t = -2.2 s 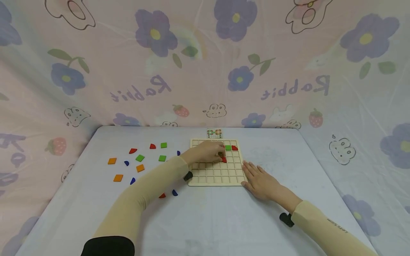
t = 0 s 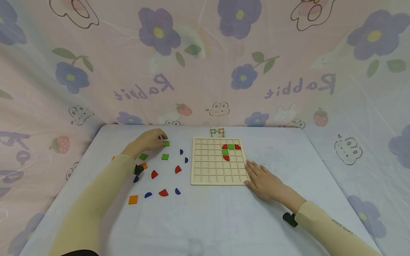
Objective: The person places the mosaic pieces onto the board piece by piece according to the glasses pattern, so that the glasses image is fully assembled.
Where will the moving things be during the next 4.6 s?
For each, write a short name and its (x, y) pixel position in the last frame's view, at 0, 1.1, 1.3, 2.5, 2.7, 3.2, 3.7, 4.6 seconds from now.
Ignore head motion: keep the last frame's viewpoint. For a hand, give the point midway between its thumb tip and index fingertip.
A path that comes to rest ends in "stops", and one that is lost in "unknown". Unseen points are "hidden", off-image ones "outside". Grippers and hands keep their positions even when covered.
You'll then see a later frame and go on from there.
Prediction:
green square tile: (167, 144) (168, 143) (172, 142) (215, 149) (223, 152) (233, 156) stops
left hand: (166, 142) (168, 143) (171, 143) (216, 150) (223, 153) (235, 158) stops

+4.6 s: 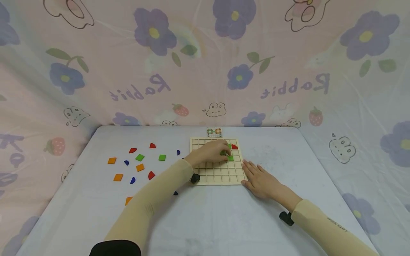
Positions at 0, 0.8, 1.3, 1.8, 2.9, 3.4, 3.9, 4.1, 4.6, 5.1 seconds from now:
red quarter-circle tile: (152, 146) (152, 146) (153, 146) (153, 146) (153, 145) (157, 144) (170, 142) (176, 141) (195, 142) (214, 145)
left hand: (231, 158) (194, 142) (167, 142) (153, 147) (153, 147) (156, 147) (170, 145) (177, 144) (195, 144) (215, 148)

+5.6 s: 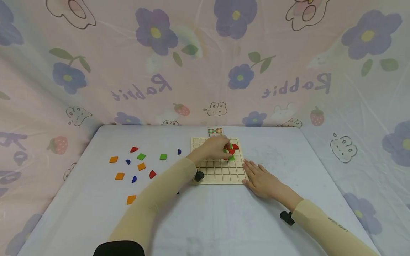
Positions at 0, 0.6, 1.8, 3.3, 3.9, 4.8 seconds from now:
left hand: (232, 154) (239, 157) (239, 157) (212, 145) (174, 150) (164, 158)

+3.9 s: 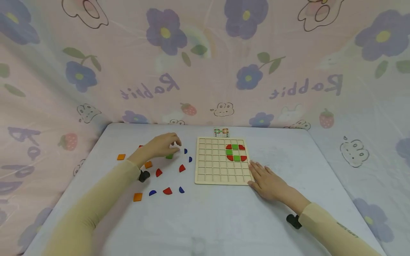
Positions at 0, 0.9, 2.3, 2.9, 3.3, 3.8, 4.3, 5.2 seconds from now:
green square tile: (169, 156) (169, 156) (201, 147) (231, 148) (242, 150) (243, 151) stops
left hand: (181, 149) (170, 157) (202, 148) (232, 148) (244, 152) stops

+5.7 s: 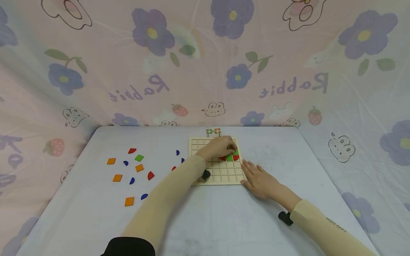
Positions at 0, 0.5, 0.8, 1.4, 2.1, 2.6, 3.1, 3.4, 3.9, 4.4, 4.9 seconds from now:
blue semicircle tile: (177, 152) (177, 152) (177, 152) (177, 152) (177, 152) (181, 150) (202, 148) (217, 152) (234, 159) (236, 163) (236, 164)
left hand: (237, 152) (221, 144) (201, 143) (178, 151) (178, 154) (182, 152) (203, 151) (218, 153) (237, 162) (238, 165) (239, 164)

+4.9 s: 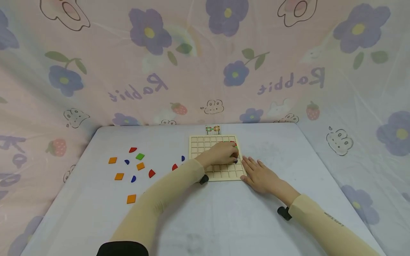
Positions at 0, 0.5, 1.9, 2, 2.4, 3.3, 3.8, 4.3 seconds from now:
left hand: (239, 160) (239, 161) (237, 154) (233, 152) (203, 148) (184, 160) (183, 161) (188, 157)

